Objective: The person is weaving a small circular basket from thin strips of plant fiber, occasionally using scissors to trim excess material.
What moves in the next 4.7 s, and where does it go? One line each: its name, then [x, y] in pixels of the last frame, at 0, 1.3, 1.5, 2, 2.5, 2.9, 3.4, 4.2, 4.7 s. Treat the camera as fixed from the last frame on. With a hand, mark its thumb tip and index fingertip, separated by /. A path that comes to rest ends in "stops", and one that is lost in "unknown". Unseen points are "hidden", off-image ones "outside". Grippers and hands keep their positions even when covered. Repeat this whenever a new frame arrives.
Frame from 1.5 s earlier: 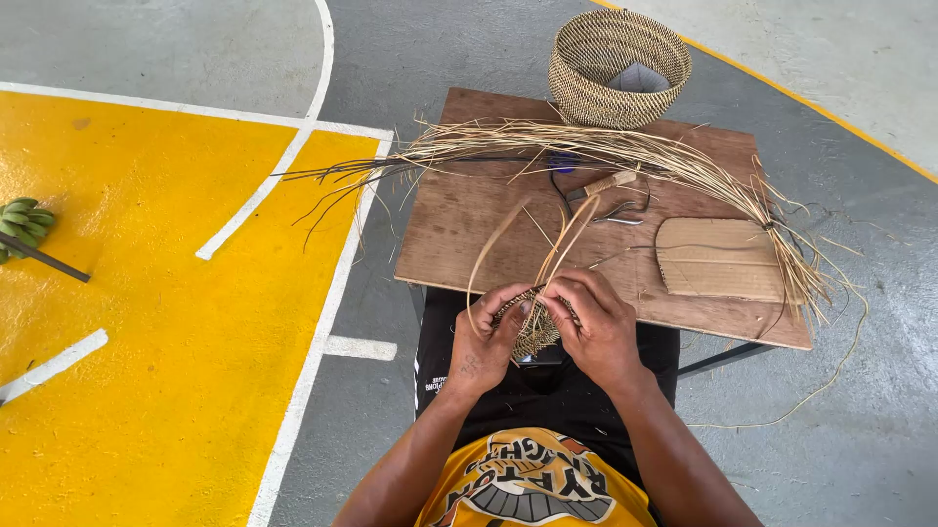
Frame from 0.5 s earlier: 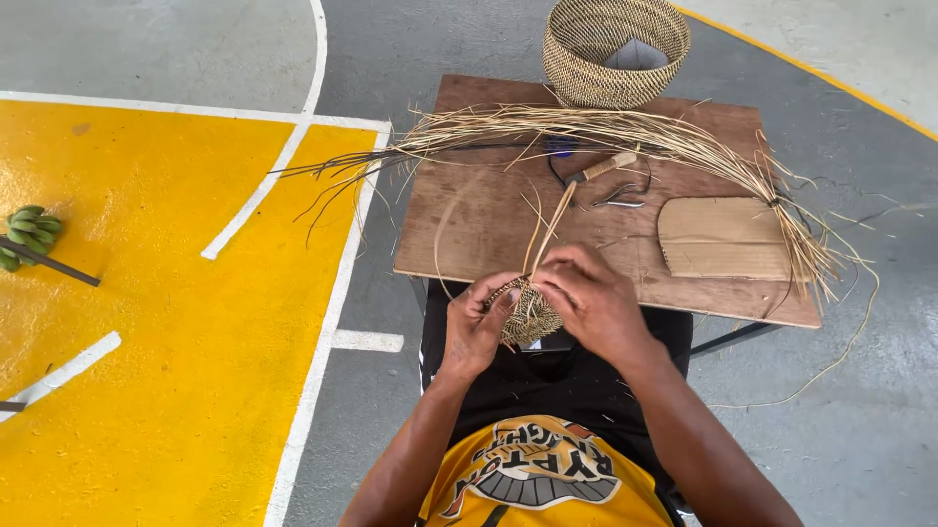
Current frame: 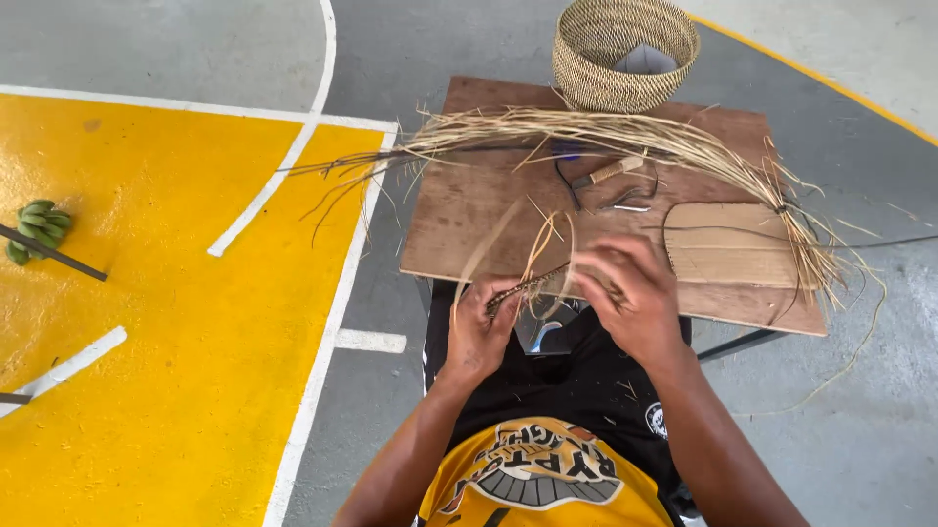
small round woven basket piece: [531, 294] [541, 302] [541, 300] [544, 292] [551, 292] [531, 292] [533, 314] [545, 321] [554, 323]
blue-handled awl: hidden [597, 327] [598, 328] [627, 313] [638, 311] [644, 310] hidden hidden hidden
long tan weaving strip: [548, 234] [555, 259] [555, 260] [563, 242] [586, 255] [602, 341] [564, 244] [579, 257] [580, 253]
left hand: [518, 296]/[518, 283] [541, 310]/[535, 295] [538, 310]/[532, 295] [535, 312]/[529, 304] [538, 317]/[534, 307] [529, 318]/[526, 308] [532, 313]/[526, 304] [537, 319]/[535, 314] [535, 316]/[533, 306]
right hand: [569, 277]/[575, 264] [593, 276]/[585, 264] [594, 270]/[585, 253] [629, 250]/[617, 244] [648, 241]/[636, 242] [639, 251]/[623, 242] [552, 297]/[561, 274] [539, 275]/[565, 284] [568, 278]/[562, 276]

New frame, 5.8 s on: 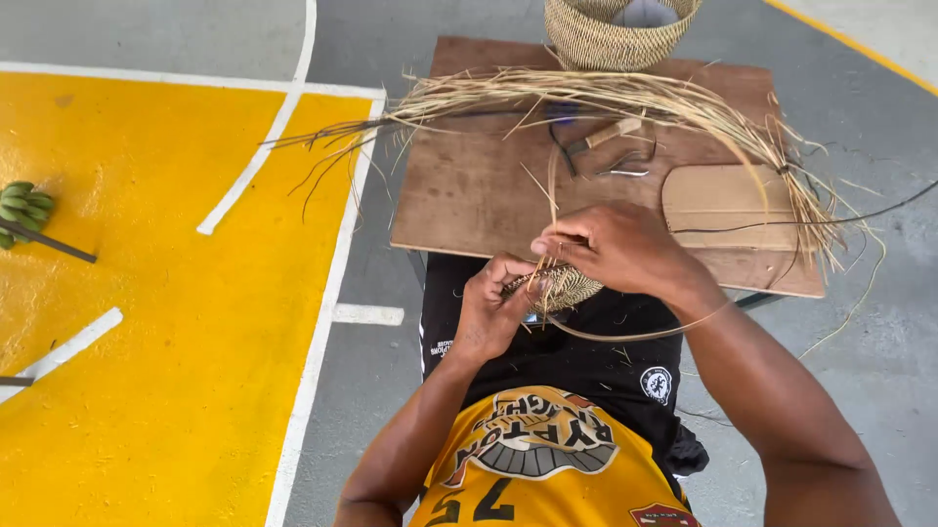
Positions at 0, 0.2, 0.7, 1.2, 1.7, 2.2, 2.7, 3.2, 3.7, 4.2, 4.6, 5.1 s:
long tan weaving strip: [553, 205] [561, 233] [567, 207] [533, 221] [541, 216] [642, 142] [568, 194] [568, 201] [572, 201] [576, 204] [569, 219] [582, 212]
right hand: [538, 254]/[545, 250] [570, 211]/[560, 202] [585, 145]/[595, 170] [558, 270]/[551, 266] [561, 252]/[549, 238] [879, 59]/outside [565, 265]/[567, 249] [560, 263]/[565, 250] [545, 270]/[554, 257] [548, 279]/[553, 266] [571, 268]/[575, 252] [623, 164]/[605, 165]

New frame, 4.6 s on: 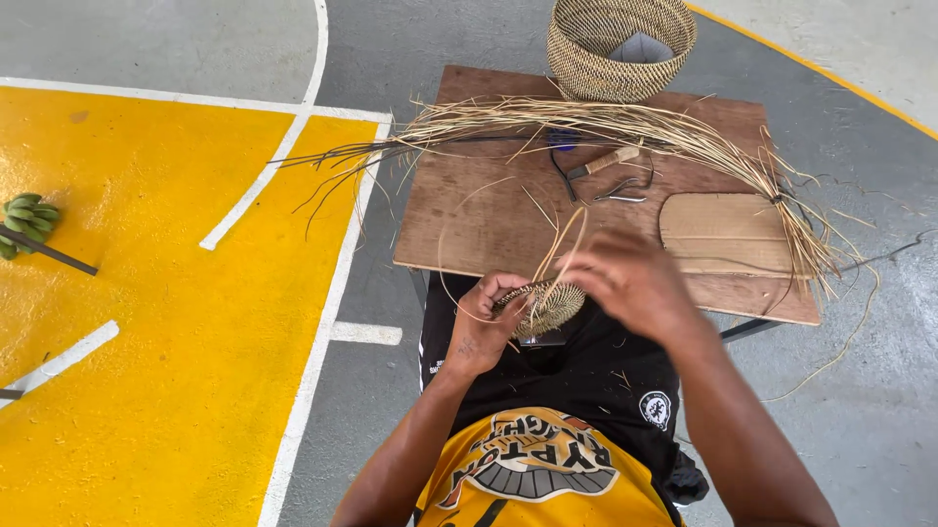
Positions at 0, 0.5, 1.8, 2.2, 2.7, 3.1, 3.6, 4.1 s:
long tan weaving strip: [564, 234] [577, 227] [523, 223] [557, 255] [540, 271] [543, 268] [585, 238] [565, 211]
right hand: [567, 283]/[570, 267] [616, 181]/[598, 182] [534, 270]/[531, 267] [560, 211]/[592, 226] [562, 275]/[554, 249] [562, 284]/[565, 280] [629, 166]/[639, 176] [615, 252]/[627, 227]

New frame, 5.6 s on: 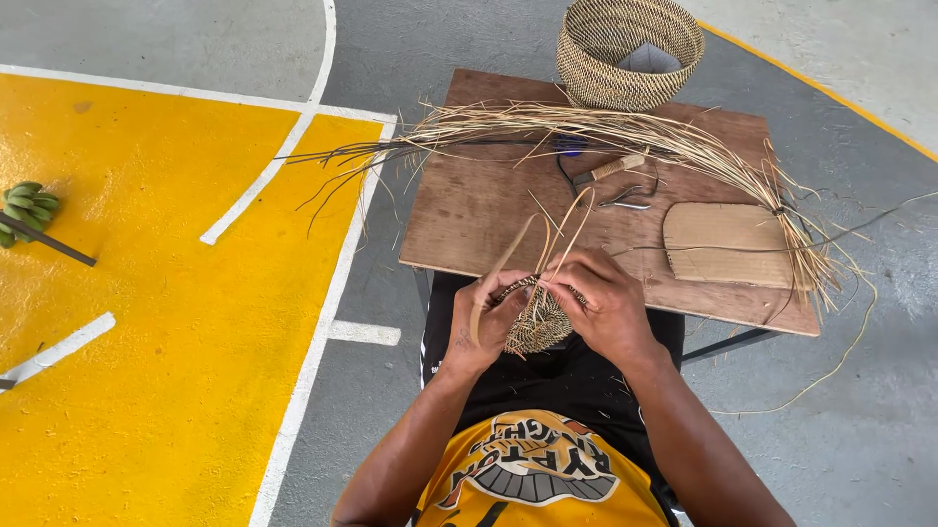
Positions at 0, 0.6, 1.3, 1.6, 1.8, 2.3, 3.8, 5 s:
long tan weaving strip: [572, 220] [570, 218] [573, 232] [588, 256] [578, 255] [583, 257] [550, 270] [553, 270]
left hand: [527, 291]/[532, 276] [526, 294]/[530, 280] [526, 299]/[528, 288] [527, 301]/[524, 291] [531, 304]/[529, 295] [521, 304]/[525, 285] [522, 311]/[527, 299] [523, 314]/[532, 294]
right hand: [544, 286]/[550, 276] [547, 289]/[554, 264] [553, 298]/[552, 273] [533, 271]/[557, 281] [534, 271]/[554, 279] [534, 283]/[549, 280] [551, 239]/[553, 242] [569, 250]/[569, 246]

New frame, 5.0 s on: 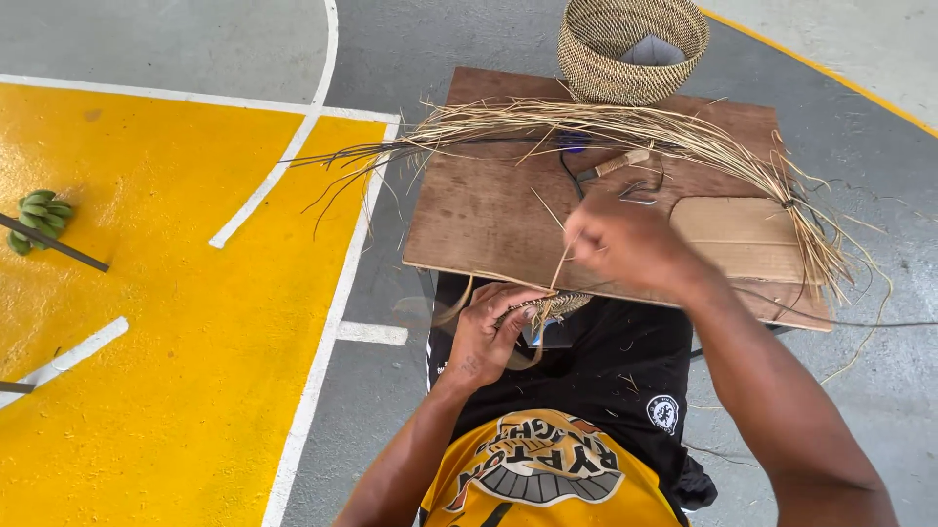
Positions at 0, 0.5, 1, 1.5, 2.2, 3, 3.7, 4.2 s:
small round woven basket piece: [550, 307] [546, 315] [537, 296] [530, 302] [520, 274] [511, 265] [517, 275] [519, 289]
blue-handled awl: hidden hidden hidden [586, 354] [539, 315] [534, 320] [533, 326] [549, 333]
long tan weaving strip: [560, 266] [592, 216] [522, 209] [506, 225] [488, 231] [529, 373] [511, 372] [505, 344]
left hand: [530, 310]/[539, 291] [525, 313]/[532, 296] [503, 280]/[506, 264] [517, 286]/[514, 283] [511, 283]/[500, 275] [515, 295]/[509, 288] [515, 295]/[505, 287] [516, 303]/[509, 292]
right hand: [576, 245]/[576, 242] [665, 97]/[666, 122] [585, 279]/[588, 261] [573, 292]/[574, 279] [541, 333]/[538, 295] [538, 329]/[528, 305] [532, 339]/[529, 297] [535, 342]/[529, 303]

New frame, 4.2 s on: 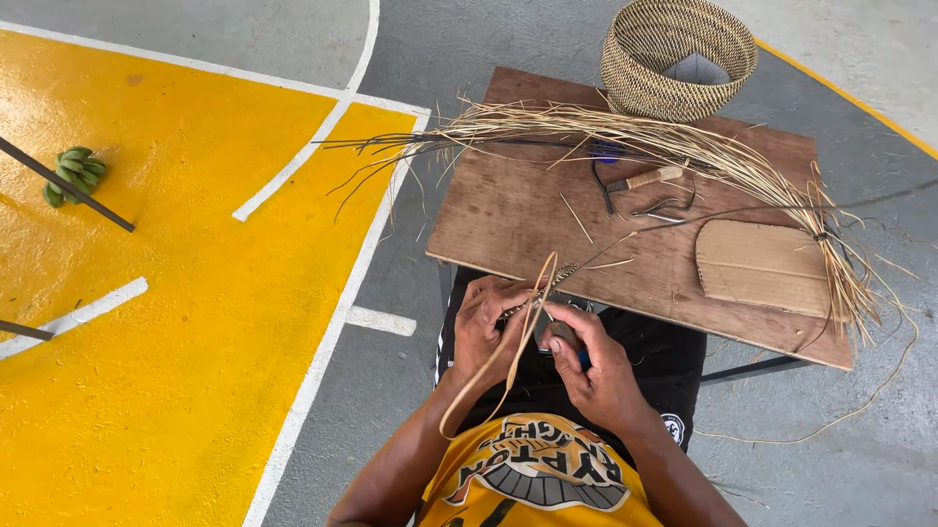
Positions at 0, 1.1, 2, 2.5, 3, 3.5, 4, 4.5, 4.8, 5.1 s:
blue-handled awl: [564, 338] [561, 350] [546, 326] [549, 321] [552, 316] [557, 314] [557, 309] [560, 305] [562, 307] [579, 310]
long tan weaving strip: [520, 344] [514, 262] [511, 245] [515, 249] [515, 242] [529, 356] [525, 321] [529, 350] [538, 366] [508, 337]
left hand: [534, 306]/[530, 293] [528, 301]/[529, 289] [514, 294]/[512, 281] [527, 301]/[524, 287] [524, 293]/[517, 282] [530, 300]/[529, 290] [525, 293]/[526, 276] [532, 300]/[531, 286] [535, 303]/[534, 288] [543, 304]/[543, 293]
right hand: [549, 346]/[548, 307] [564, 330]/[541, 300] [544, 340]/[539, 296] [545, 332]/[541, 294] [550, 331]/[544, 287] [553, 324]/[554, 289] [557, 320]/[550, 280] [559, 318]/[554, 283] [562, 313]/[556, 284] [581, 327]/[567, 303]

